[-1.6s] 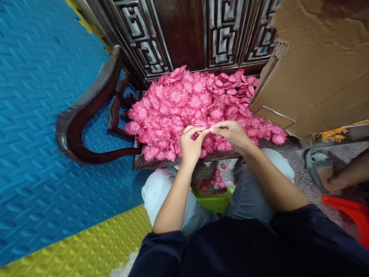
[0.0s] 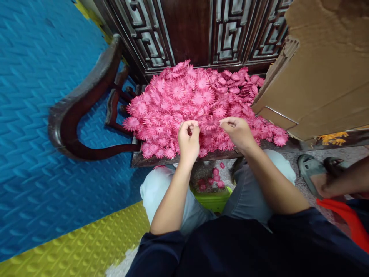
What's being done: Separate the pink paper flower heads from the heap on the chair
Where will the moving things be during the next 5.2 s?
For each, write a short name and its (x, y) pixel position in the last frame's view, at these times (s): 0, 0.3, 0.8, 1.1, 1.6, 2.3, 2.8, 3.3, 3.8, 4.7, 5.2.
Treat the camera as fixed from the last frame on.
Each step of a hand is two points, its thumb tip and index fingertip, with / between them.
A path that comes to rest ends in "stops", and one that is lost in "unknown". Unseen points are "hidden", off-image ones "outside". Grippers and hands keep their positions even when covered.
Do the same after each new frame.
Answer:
pink paper flower head: (210, 124) (212, 120) (207, 137) (208, 133) (214, 134) (204, 130) (207, 128) (203, 127) (205, 131) (205, 128) (181, 122)
left hand: (196, 125)/(198, 126) (185, 120)/(187, 124) (188, 122)/(189, 123) (203, 126)/(203, 126) (206, 126)/(206, 127) (195, 125)/(198, 126) (176, 121)/(177, 121) (191, 124)/(192, 126) (201, 127)/(202, 127) (201, 126)/(202, 130) (180, 120)/(180, 128)
right hand: (219, 123)/(217, 126) (225, 120)/(225, 124) (217, 129)/(218, 133) (213, 130)/(214, 133) (219, 127)/(215, 127) (208, 129)/(209, 134) (214, 125)/(214, 129) (212, 127)/(212, 129) (208, 130)/(210, 134) (210, 129)/(212, 134) (220, 118)/(221, 124)

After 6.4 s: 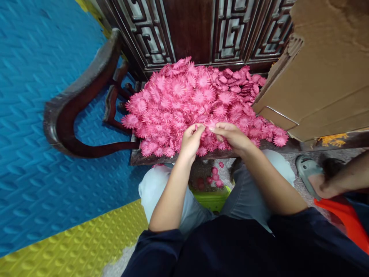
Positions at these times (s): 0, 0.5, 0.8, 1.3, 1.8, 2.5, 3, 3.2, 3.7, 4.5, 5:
pink paper flower head: (208, 127) (202, 134) (204, 130) (218, 111) hidden hidden hidden hidden hidden hidden hidden
pink paper flower head: hidden hidden hidden hidden hidden (216, 134) (203, 125) (203, 126) (203, 125) (210, 126) (209, 126)
left hand: (205, 125)/(206, 127) (198, 126)/(205, 123) (201, 129)/(203, 121) (196, 124)/(192, 116) (201, 128)/(204, 125) (223, 135)/(216, 133) (197, 121)/(193, 122) (197, 121)/(193, 122) (197, 122)/(193, 122) (213, 130)/(213, 125) (209, 128)/(209, 126)
right hand: (210, 127)/(217, 136) (227, 113)/(226, 116) (208, 128)/(210, 135) (220, 114)/(222, 122) unknown

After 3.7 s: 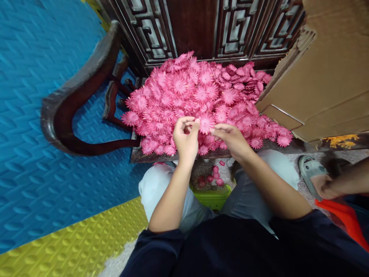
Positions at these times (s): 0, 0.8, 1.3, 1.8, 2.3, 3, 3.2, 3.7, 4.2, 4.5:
pink paper flower head: (205, 124) (213, 125) (211, 125) (210, 125) (209, 127) (212, 125) stops
left hand: (198, 120)/(195, 120) (216, 129)/(215, 124) (211, 127)/(211, 125) (212, 127)/(210, 126) (209, 129)/(209, 129) (214, 127)/(211, 129) (211, 127)/(210, 127) (210, 128)/(210, 131) stops
right hand: (210, 130)/(211, 130) (212, 129)/(213, 131) (212, 128)/(209, 130) (212, 127)/(208, 130) (209, 129)/(209, 132) (213, 128)/(213, 131) (216, 125)/(215, 128) (214, 126)/(213, 130) (218, 124)/(215, 129) (219, 124)/(217, 130)

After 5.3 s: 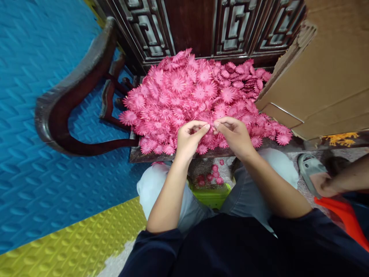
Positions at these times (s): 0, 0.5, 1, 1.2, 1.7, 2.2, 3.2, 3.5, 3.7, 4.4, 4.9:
pink paper flower head: (212, 125) (211, 126) (211, 128) (211, 127) (241, 103) (225, 113) (216, 116) (216, 121) (217, 124) (222, 117) (216, 120)
left hand: (209, 126)/(209, 126) (209, 127)/(209, 129) (212, 128)/(207, 131) (210, 127)/(204, 131) (168, 107)/(171, 117) (204, 111)/(203, 110) (212, 116)/(207, 118) (218, 117)/(212, 121) (217, 122)/(215, 122) (216, 119)/(217, 119) (210, 118)/(212, 120)
right hand: (214, 124)/(214, 127) (213, 126)/(213, 127) (211, 129)/(212, 129) (213, 126)/(214, 128) (245, 108)/(242, 114) (236, 113)/(235, 120) (221, 117)/(222, 117) (217, 121)/(216, 120) (219, 123)/(217, 121) (226, 118)/(224, 118) (221, 118)/(218, 121)

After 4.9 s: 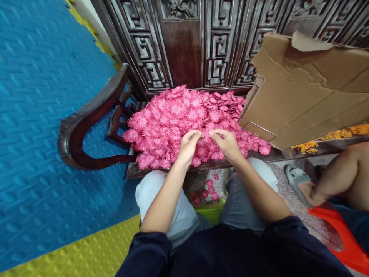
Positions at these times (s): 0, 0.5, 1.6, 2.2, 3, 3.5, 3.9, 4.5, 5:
pink paper flower head: (205, 135) (203, 135) (202, 134) (202, 135) (195, 132) (202, 135) (214, 118) hidden hidden
pink paper flower head: hidden hidden hidden hidden hidden hidden hidden (220, 139) (210, 136)
left hand: (201, 133)/(203, 135) (200, 132)/(201, 135) (199, 133)/(199, 134) (196, 130)/(197, 133) (189, 131)/(191, 131) (198, 134)/(199, 135) (192, 133)/(189, 129) (216, 141)/(214, 141) (205, 134)/(204, 135)
right hand: (209, 133)/(207, 136) (208, 135)/(207, 136) (205, 136)/(205, 137) (207, 136)/(207, 138) (218, 120)/(219, 118) (203, 136)/(206, 139) (210, 123)/(215, 124) (221, 123)/(216, 126) (212, 132)/(211, 131)

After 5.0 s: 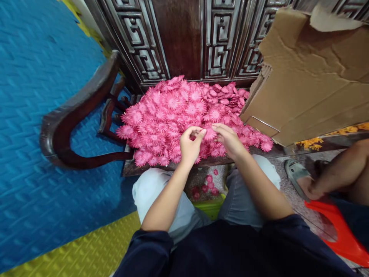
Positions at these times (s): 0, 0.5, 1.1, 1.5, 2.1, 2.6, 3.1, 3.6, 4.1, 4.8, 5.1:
pink paper flower head: (210, 132) (201, 132) (199, 134) (200, 132) (206, 132) (204, 130) (211, 121) (215, 117) (212, 119) (206, 124) (208, 132)
pink paper flower head: hidden hidden hidden hidden hidden hidden (175, 122) (192, 126) (189, 124) hidden hidden
left hand: (205, 130)/(204, 132) (194, 127)/(195, 127) (192, 126)/(192, 126) (194, 127)/(190, 123) (207, 133)/(206, 133) (205, 128)/(203, 135) (170, 118)/(172, 126) (192, 122)/(192, 127) (187, 123)/(188, 124) (196, 127)/(193, 125) (207, 131)/(207, 133)
right hand: (213, 128)/(211, 127) (203, 136)/(206, 136) (203, 137)/(204, 139) (203, 134)/(206, 139) (205, 133)/(207, 135) (206, 131)/(206, 134) (213, 127)/(216, 132) (219, 124)/(220, 128) (218, 126)/(218, 130) (211, 129)/(212, 132) (207, 133)/(209, 137)

